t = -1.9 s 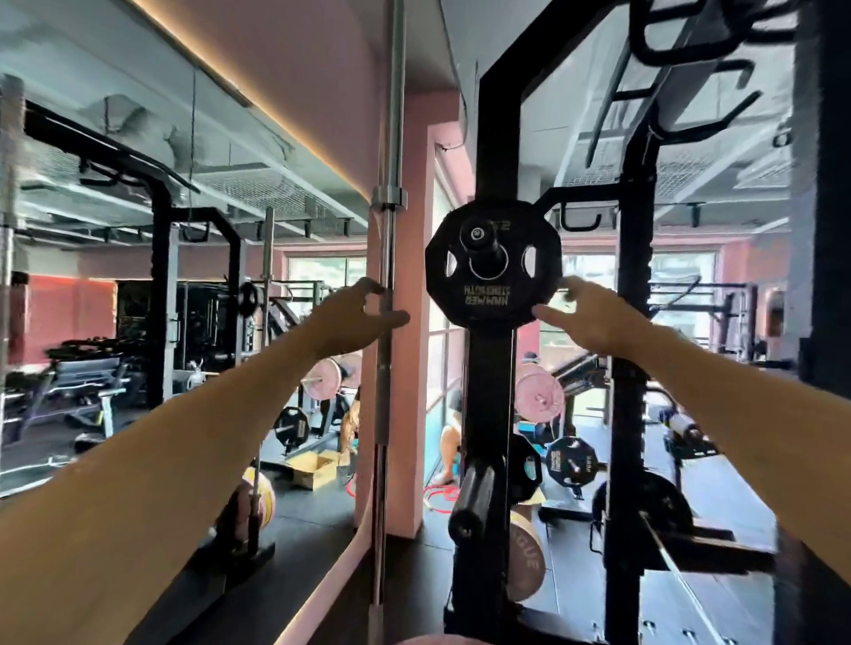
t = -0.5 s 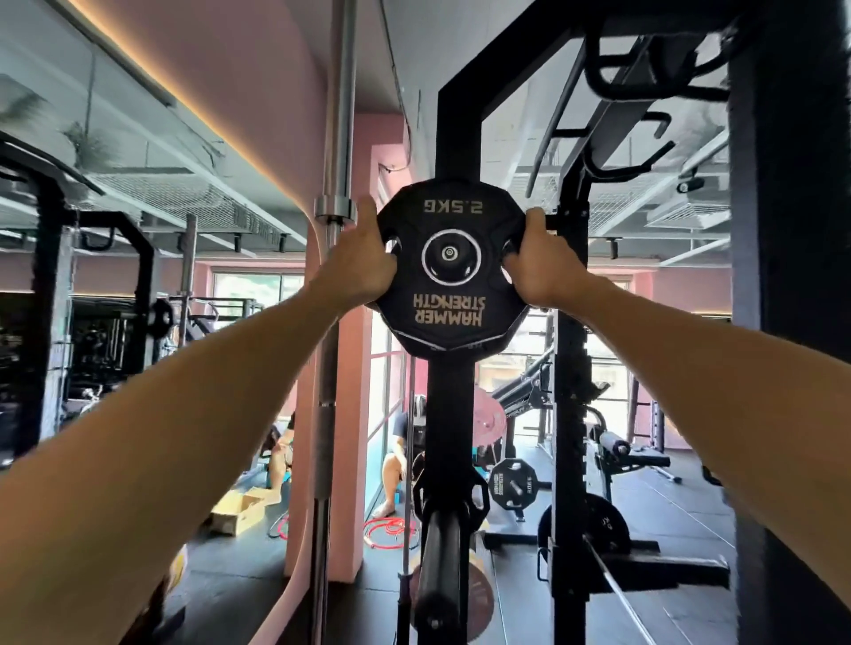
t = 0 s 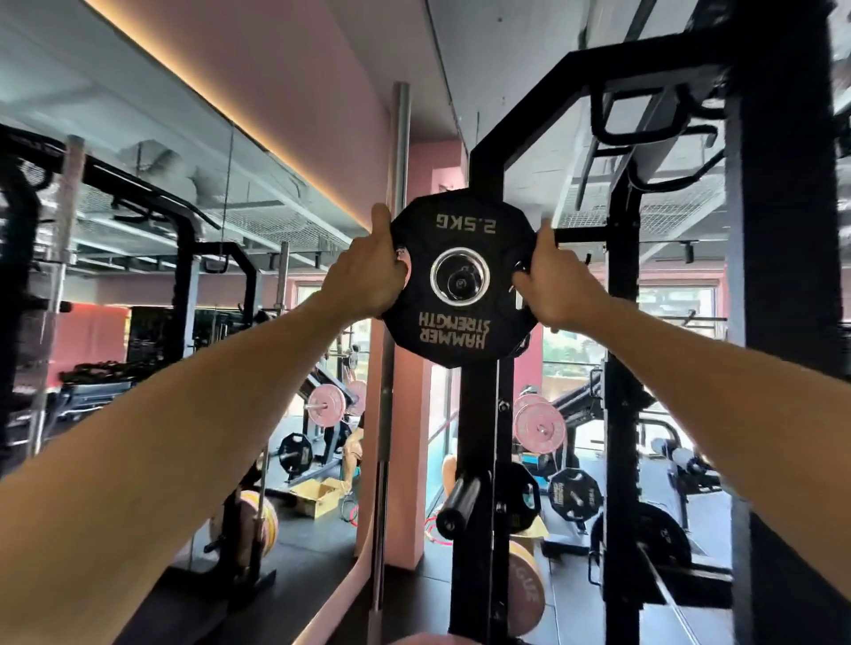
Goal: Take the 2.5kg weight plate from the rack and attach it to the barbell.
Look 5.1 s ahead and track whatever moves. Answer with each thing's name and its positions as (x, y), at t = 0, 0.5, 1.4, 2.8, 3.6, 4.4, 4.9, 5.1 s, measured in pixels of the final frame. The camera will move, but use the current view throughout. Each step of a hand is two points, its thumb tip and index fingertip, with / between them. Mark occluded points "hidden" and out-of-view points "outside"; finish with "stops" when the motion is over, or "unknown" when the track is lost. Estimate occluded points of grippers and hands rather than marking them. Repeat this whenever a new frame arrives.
black 2.5kg Hammer Strength plate: (460, 277) (696, 289) outside outside hidden hidden outside outside
left hand: (393, 259)/(388, 228) (546, 254)/(530, 214) outside outside outside outside outside outside
right hand: (519, 267)/(537, 237) (792, 269)/(808, 243) outside outside unknown

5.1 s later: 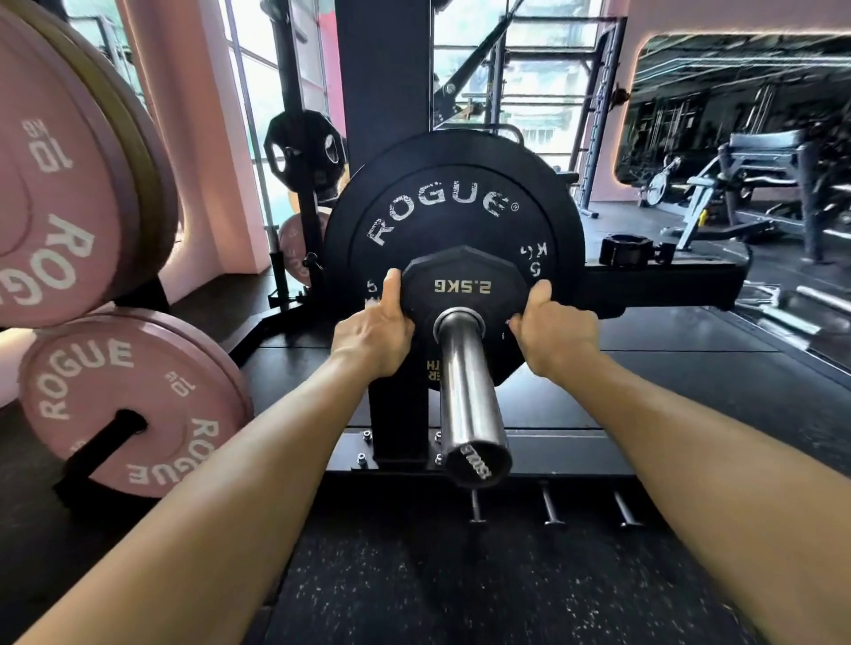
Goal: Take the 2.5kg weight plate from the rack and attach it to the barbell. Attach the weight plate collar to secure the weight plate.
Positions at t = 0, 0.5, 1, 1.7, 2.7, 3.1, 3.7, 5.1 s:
black 2.5kg Hammer Strength plate: (459, 322) (453, 280) stops
black barbell collar: (630, 250) (630, 250) (630, 250) (630, 250) (654, 249) (627, 231) (510, 246) (482, 424)
left hand: (404, 312)/(387, 265) (413, 273)/(398, 228) (413, 270)/(396, 238) (595, 151)/(590, 143) (636, 256)/(640, 244) (600, 233)/(610, 229) (503, 138)/(541, 210) (444, 366)/(441, 412)
right hand: (520, 308)/(543, 289) (508, 274)/(516, 248) (508, 270)/(527, 244) (669, 185)/(686, 170) (677, 248)/(670, 231) (650, 215)/(640, 229) (581, 174)/(588, 201) (516, 383)/(528, 402)

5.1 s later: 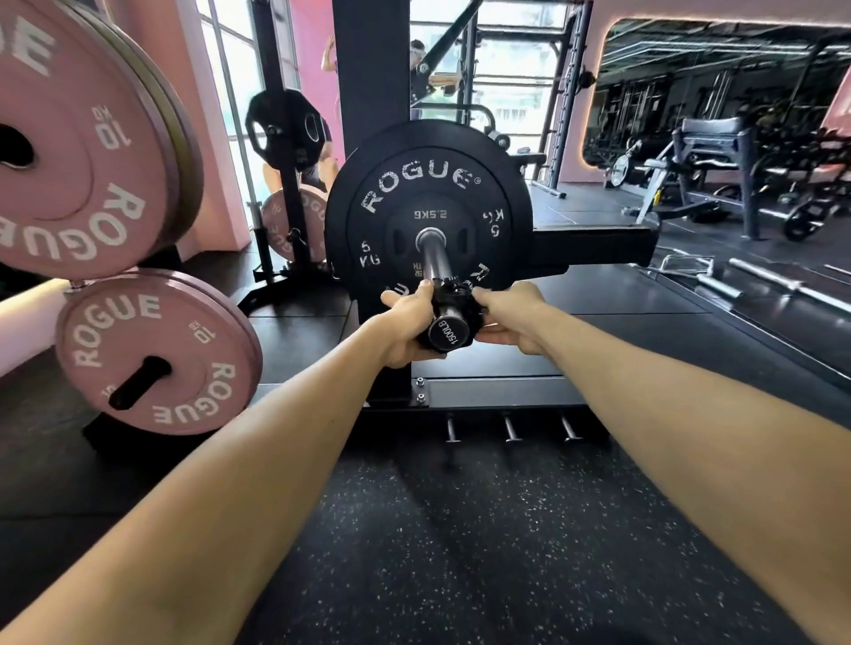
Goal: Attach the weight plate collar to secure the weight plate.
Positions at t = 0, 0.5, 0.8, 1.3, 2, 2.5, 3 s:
black barbell collar: (452, 315) (442, 264) (439, 246) (434, 237) (431, 233) (435, 240) (436, 240)
left hand: (428, 277)/(427, 303) (419, 248)/(419, 266) (416, 231)/(410, 245) (412, 236)/(415, 241) (415, 217)/(421, 249) (425, 215)/(435, 240) (418, 222)/(419, 241)
right hand: (473, 291)/(480, 301) (455, 254)/(459, 273) (451, 238)/(454, 255) (447, 224)/(457, 231) (447, 216)/(447, 233) (450, 250)/(446, 259) (454, 250)/(446, 245)

